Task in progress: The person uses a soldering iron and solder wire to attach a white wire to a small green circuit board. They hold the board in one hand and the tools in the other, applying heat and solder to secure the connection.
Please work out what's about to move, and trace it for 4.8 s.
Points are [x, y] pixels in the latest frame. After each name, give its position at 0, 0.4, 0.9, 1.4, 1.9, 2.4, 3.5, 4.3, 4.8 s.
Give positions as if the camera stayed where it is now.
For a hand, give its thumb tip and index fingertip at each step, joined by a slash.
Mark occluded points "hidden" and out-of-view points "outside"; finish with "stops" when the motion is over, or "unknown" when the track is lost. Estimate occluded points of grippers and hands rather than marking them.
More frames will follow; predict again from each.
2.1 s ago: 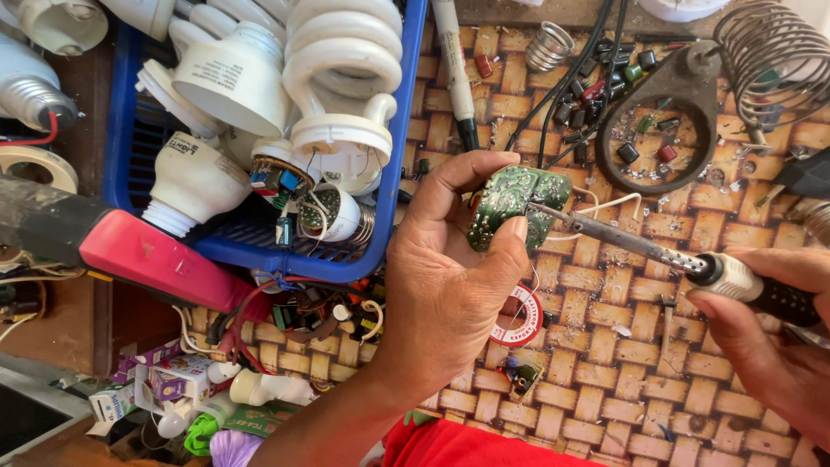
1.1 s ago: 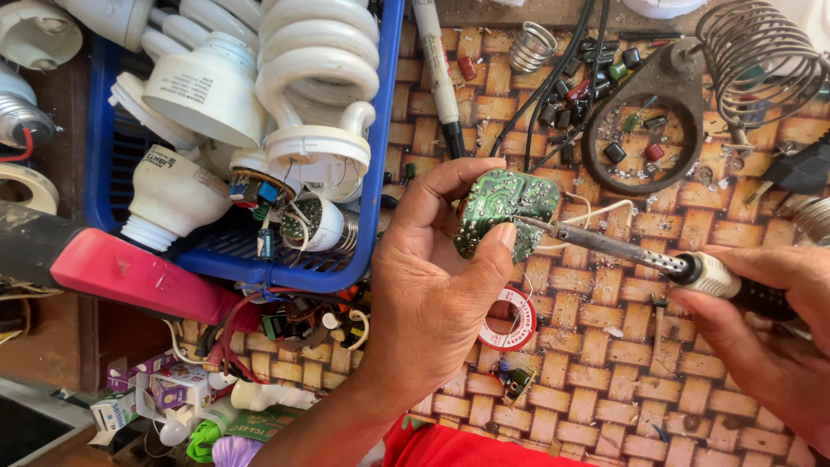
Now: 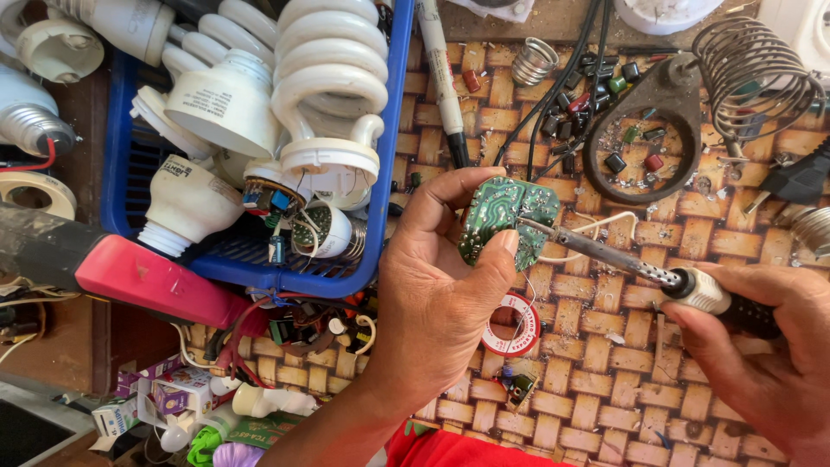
small green circuit board with white wires: [510, 222] [508, 223] [509, 223] [514, 223] [515, 224] [514, 222] [518, 221] [524, 217] [526, 220]
left hand: [511, 237]/[492, 179] [508, 237]/[490, 181] [510, 238]/[496, 179] [516, 238]/[497, 181] [516, 240]/[496, 182] [516, 238]/[497, 181] [525, 242]/[508, 177] [538, 245]/[512, 172] [540, 247]/[508, 173]
right hand: [679, 319]/[720, 267] [674, 318]/[715, 270] [671, 320]/[701, 267] [674, 321]/[699, 273] [670, 328]/[701, 282] [672, 322]/[699, 279] [675, 327]/[705, 279] [682, 330]/[717, 272] [680, 332]/[716, 274]

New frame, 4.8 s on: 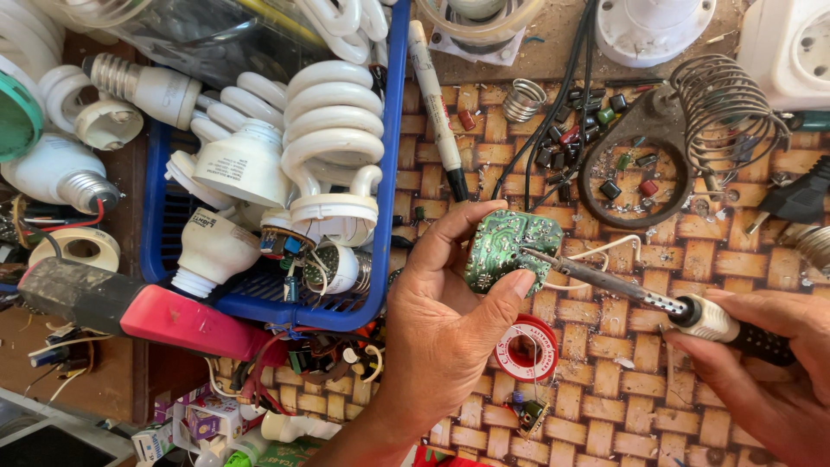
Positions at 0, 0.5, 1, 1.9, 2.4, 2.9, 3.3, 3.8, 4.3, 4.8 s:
soldering iron with black and white handle: [694, 313] [693, 311] [696, 318] [682, 321] [680, 320] [682, 318] [682, 316] [689, 315] [688, 322] [714, 323]
left hand: [528, 278]/[495, 209] [529, 278]/[496, 209] [530, 281]/[498, 209] [529, 275]/[489, 204] [525, 272]/[487, 205] [527, 271]/[489, 204] [527, 271]/[496, 202] [529, 272]/[498, 203] [530, 279]/[503, 210] [529, 290]/[508, 221]
right hand: [687, 353]/[718, 293] [683, 357]/[718, 289] [686, 357]/[739, 301] [672, 354]/[718, 306] [669, 349]/[719, 307] [676, 345]/[723, 308] [676, 345]/[721, 309] [682, 348]/[733, 307] [678, 359]/[726, 303] [719, 369]/[748, 296]

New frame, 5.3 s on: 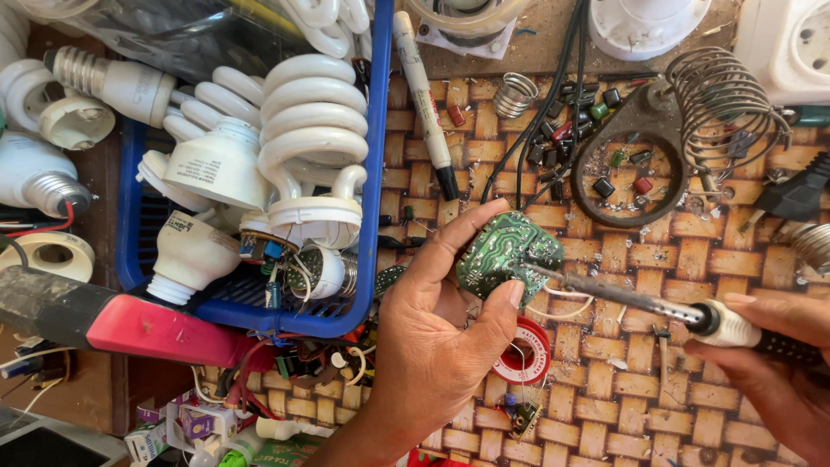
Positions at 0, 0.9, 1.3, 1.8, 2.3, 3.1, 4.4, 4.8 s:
small green circuit board with white wires: [508, 257] [512, 267] [508, 264] [517, 263] [527, 269] [532, 279] stops
soldering iron with black and white handle: [711, 320] [644, 320] [550, 295] [601, 262] [591, 266] [588, 274] [592, 281] [594, 280]
left hand: [519, 286]/[501, 209] [533, 293]/[491, 224] [526, 290]/[478, 218] [506, 293]/[485, 221] [535, 298]/[489, 244] [540, 307]/[488, 262] [538, 300]/[506, 243] [539, 302]/[518, 248]
right hand: [707, 362]/[739, 300] [605, 371]/[643, 372] [505, 367]/[527, 358] [564, 306]/[564, 298] [553, 314]/[545, 299] [552, 308]/[559, 328] [550, 314]/[557, 333] [553, 316]/[561, 333]

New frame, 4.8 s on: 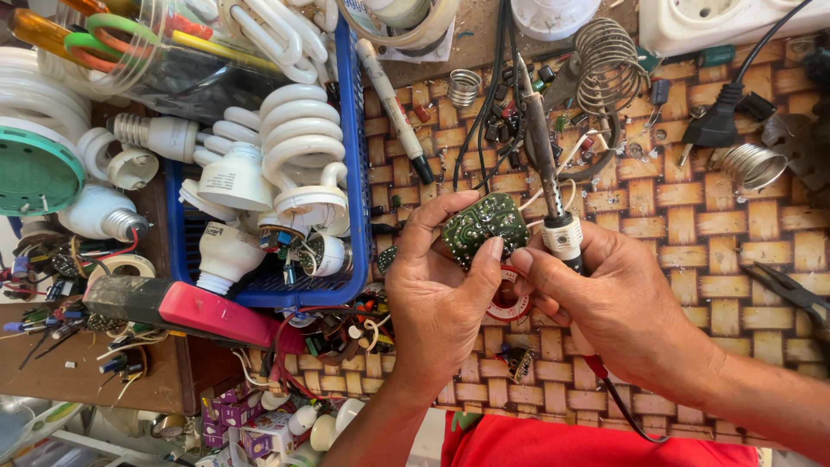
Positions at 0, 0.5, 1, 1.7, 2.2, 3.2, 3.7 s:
small green circuit board with white wires: [484, 230] [486, 229] [487, 227] [438, 228] [378, 251] [395, 241] [470, 240]
soldering iron with black and white handle: [560, 230] [559, 233] [560, 231] [563, 215] [590, 210] [634, 192] hidden
left hand: [495, 243]/[469, 202] [494, 245]/[466, 206] [499, 244]/[468, 211] [444, 244]/[392, 210] [379, 269]/[325, 244] [396, 255]/[343, 228] [470, 258]/[421, 212]
right hand: [518, 260]/[527, 273] [517, 260]/[524, 272] [520, 257]/[521, 268] [528, 243]/[528, 247] [585, 250]/[610, 213] [453, 210]/[458, 189] [656, 249]/[630, 219]

